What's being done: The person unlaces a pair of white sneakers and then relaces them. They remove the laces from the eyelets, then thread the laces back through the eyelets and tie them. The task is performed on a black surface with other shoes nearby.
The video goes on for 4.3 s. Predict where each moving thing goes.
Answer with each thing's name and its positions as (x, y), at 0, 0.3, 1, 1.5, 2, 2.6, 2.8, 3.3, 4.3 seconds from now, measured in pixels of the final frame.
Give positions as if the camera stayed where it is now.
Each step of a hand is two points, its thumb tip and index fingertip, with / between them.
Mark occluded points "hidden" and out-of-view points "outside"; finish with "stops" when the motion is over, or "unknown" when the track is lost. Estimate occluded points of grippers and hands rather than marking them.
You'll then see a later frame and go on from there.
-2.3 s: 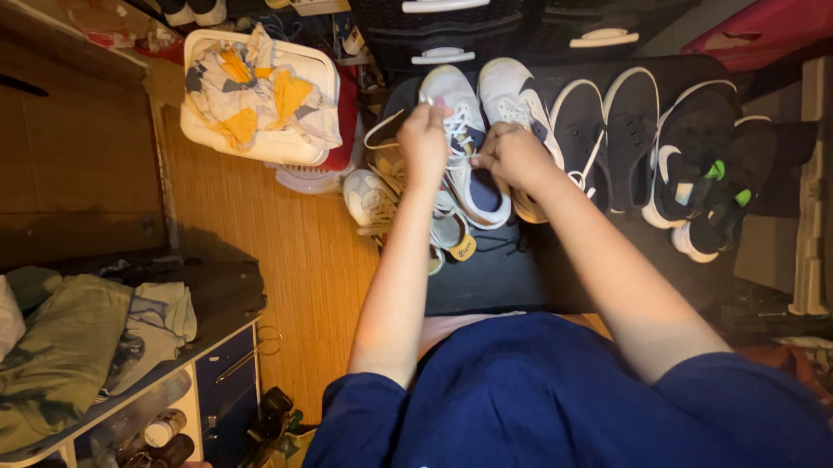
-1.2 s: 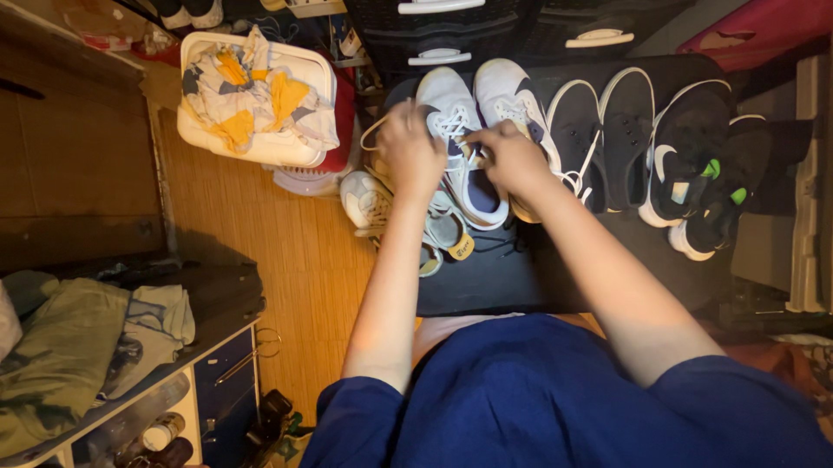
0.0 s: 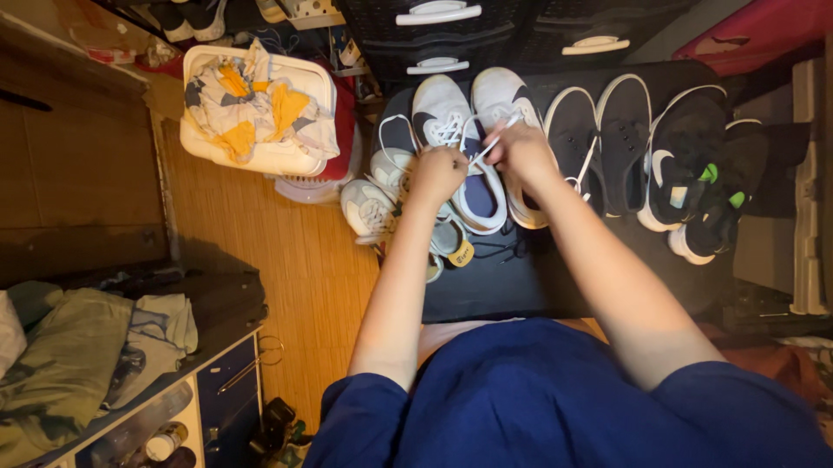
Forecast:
white shoelace: (484, 151) (495, 133) (481, 133) (450, 137) (451, 139) (445, 142) (443, 141) (443, 133) (431, 123)
left hand: (466, 159)/(464, 160) (466, 170)/(461, 160) (463, 152)/(462, 149) (424, 126)/(437, 138) (424, 115)/(451, 139) (421, 140)/(404, 139) (417, 135)/(402, 135) (432, 143)/(428, 123) (472, 153)/(448, 121)
right hand: (502, 128)/(492, 142) (546, 90)/(542, 92) (485, 175)/(484, 152) (489, 167)/(490, 150) (470, 172)/(466, 155) (482, 167)/(488, 140) (483, 167)/(487, 147) (490, 172)/(471, 118) (490, 175)/(480, 161)

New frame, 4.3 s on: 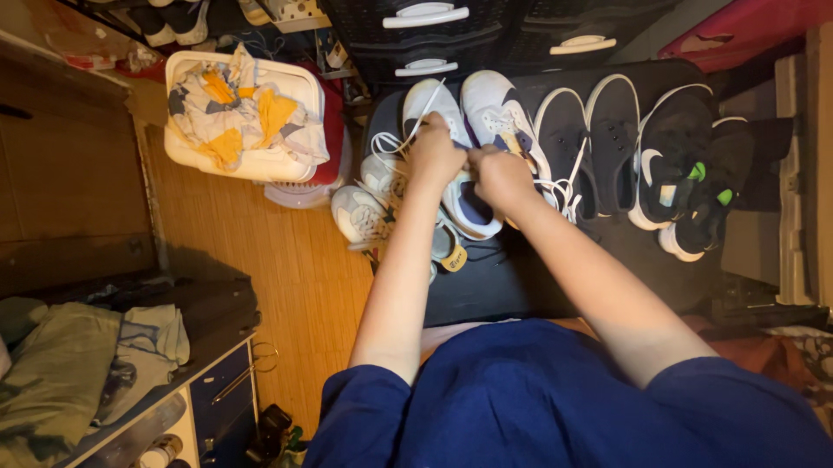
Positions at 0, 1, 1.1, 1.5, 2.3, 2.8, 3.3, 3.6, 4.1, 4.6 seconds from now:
white shoelace: (419, 127) (449, 135) (446, 134) (455, 142) (445, 132) (447, 147) (442, 140) (453, 142) (430, 137) (431, 151)
left hand: (462, 157)/(437, 125) (446, 149)/(449, 146) (445, 140)/(443, 136) (440, 155)/(447, 148) (442, 123)/(443, 124) (433, 162)/(440, 159) (441, 168)/(434, 167) (449, 157)/(449, 145) (391, 127)/(421, 139) (386, 136)/(370, 127)
right hand: (481, 179)/(470, 165) (479, 137)/(483, 129) (466, 164)/(463, 161) (464, 138)/(471, 147) (443, 164)/(452, 144) (471, 138)/(470, 138) (465, 130)/(475, 126) (461, 158)/(478, 128) (476, 163)/(482, 125) (471, 161)/(480, 127)

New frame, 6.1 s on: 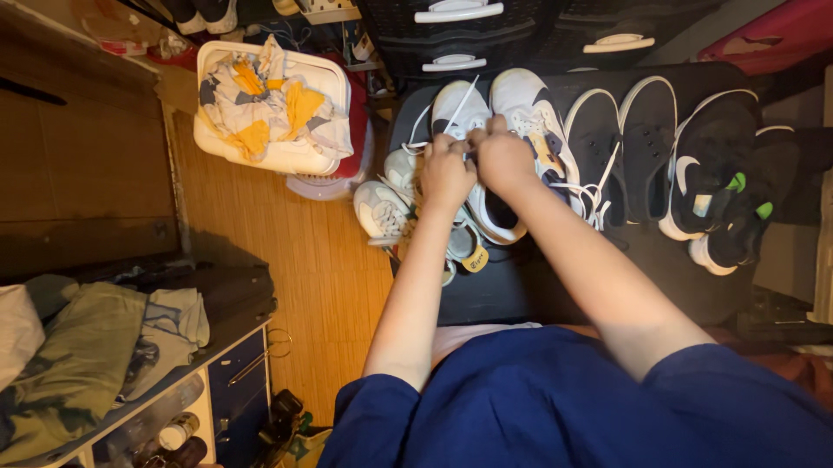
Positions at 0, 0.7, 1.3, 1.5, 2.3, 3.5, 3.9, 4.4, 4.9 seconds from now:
white shoelace: (450, 125) (480, 118) (485, 133) (485, 116) (471, 126) (480, 120) (495, 111) (463, 136) (457, 109)
left hand: (469, 160)/(469, 149) (481, 87)/(491, 97) (479, 148)/(476, 145) (473, 139)/(469, 139) (465, 158)/(461, 143) (473, 155)/(467, 145) (470, 159)/(467, 147) (436, 127)/(452, 133) (472, 147)/(468, 146)
right hand: (477, 158)/(472, 139) (481, 177)/(473, 148) (511, 106)/(502, 110) (502, 133)/(496, 118) (482, 165)/(477, 153) (476, 130)/(468, 133) (497, 119)/(503, 102) (478, 160)/(475, 134) (456, 114)/(452, 115)

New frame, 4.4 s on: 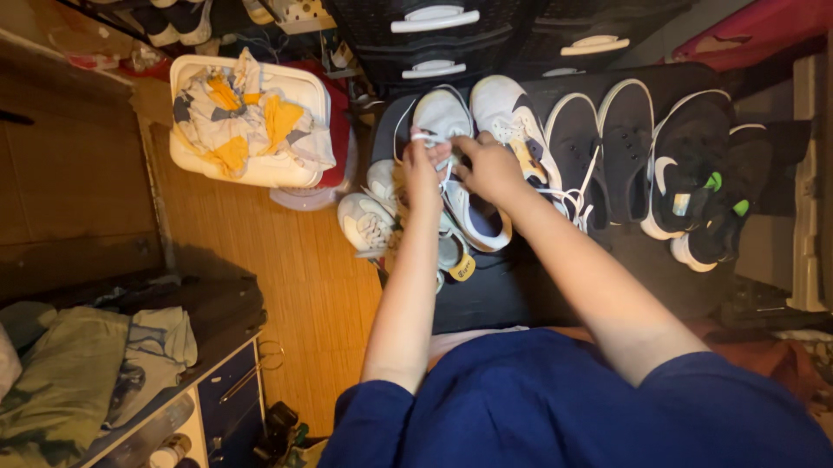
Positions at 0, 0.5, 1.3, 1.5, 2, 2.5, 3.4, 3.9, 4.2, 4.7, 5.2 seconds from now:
white shoelace: (442, 143) (434, 119) (434, 131) (463, 127) (458, 138) (437, 132) (451, 132) (477, 129) (465, 123) (460, 135) (455, 134)
left hand: (415, 136)/(432, 140) (452, 155)/(449, 153) (461, 162)/(459, 156) (451, 152)/(454, 143) (445, 159)/(448, 158) (446, 159)/(446, 150) (450, 114)/(453, 110) (452, 167)/(450, 154) (449, 154)/(451, 154) (456, 169)/(422, 145) (444, 161)/(430, 152)
right hand: (459, 168)/(454, 143) (433, 124)/(429, 125) (444, 123)/(454, 153) (456, 141)/(461, 135) (481, 160)/(484, 147) (464, 172)/(452, 153) (456, 144)/(450, 157) (537, 91)/(526, 95) (480, 137)/(485, 97) (470, 141)/(480, 137) (471, 159)/(465, 147)

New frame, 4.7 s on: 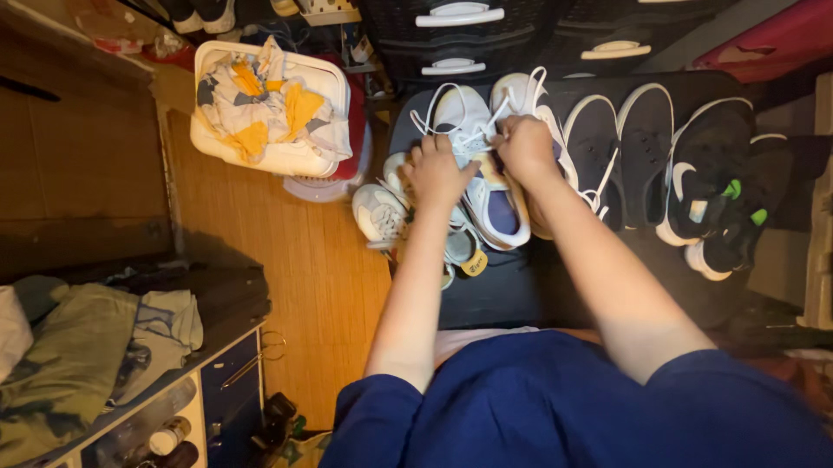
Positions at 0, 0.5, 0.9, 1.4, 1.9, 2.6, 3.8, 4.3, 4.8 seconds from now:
white shoelace: (482, 133) (477, 131) (490, 120) (476, 136) (458, 118) (470, 124) (464, 122) (468, 132) (461, 125)
left hand: (476, 166)/(443, 141) (463, 158)/(450, 149) (471, 158)/(477, 142) (473, 167)/(465, 160) (475, 169)/(468, 140) (450, 116)/(466, 115) (444, 134)/(453, 140) (455, 152)/(458, 150) (467, 161)/(453, 152)
right hand: (491, 140)/(502, 136) (491, 157)/(486, 145) (524, 136)/(524, 107) (483, 167)/(479, 151) (469, 127)/(476, 137) (488, 142)/(488, 140) (496, 164)/(495, 139) (494, 175)/(483, 162) (484, 162)/(472, 144)

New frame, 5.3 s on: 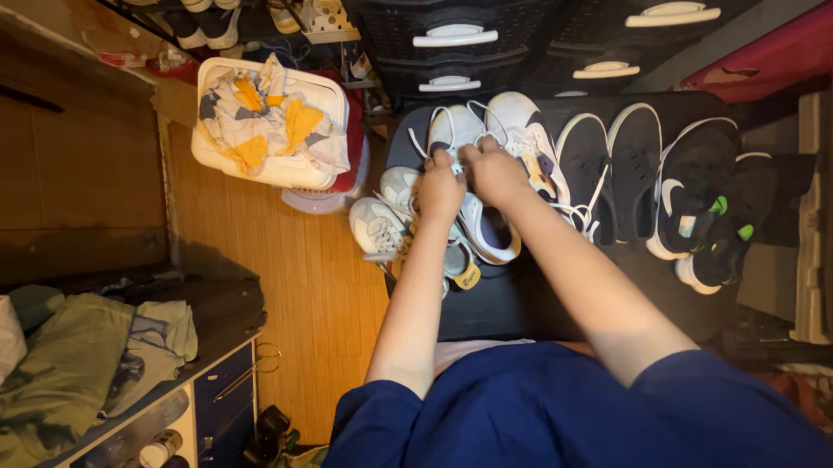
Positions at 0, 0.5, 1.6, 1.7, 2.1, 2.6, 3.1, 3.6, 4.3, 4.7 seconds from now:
white shoelace: (461, 140) (476, 135) (505, 130) (509, 131) (506, 125) (497, 127) (494, 131) (507, 124) (578, 129) (542, 166)
left hand: (461, 175)/(449, 159) (458, 173)/(456, 155) (457, 171)/(445, 159) (455, 173)/(443, 162) (448, 171)/(437, 163) (447, 168)/(437, 162) (449, 168)/(441, 161) (471, 170)/(470, 159) (537, 151)/(532, 162) (529, 173)/(517, 173)
right hand: (469, 173)/(465, 156) (476, 166)/(478, 163) (474, 186)/(469, 151) (465, 194)/(457, 161) (488, 147)/(482, 145) (468, 171)/(458, 161) (502, 157)/(501, 145) (514, 163)/(514, 127) (577, 118)/(575, 114) (545, 182)/(537, 185)

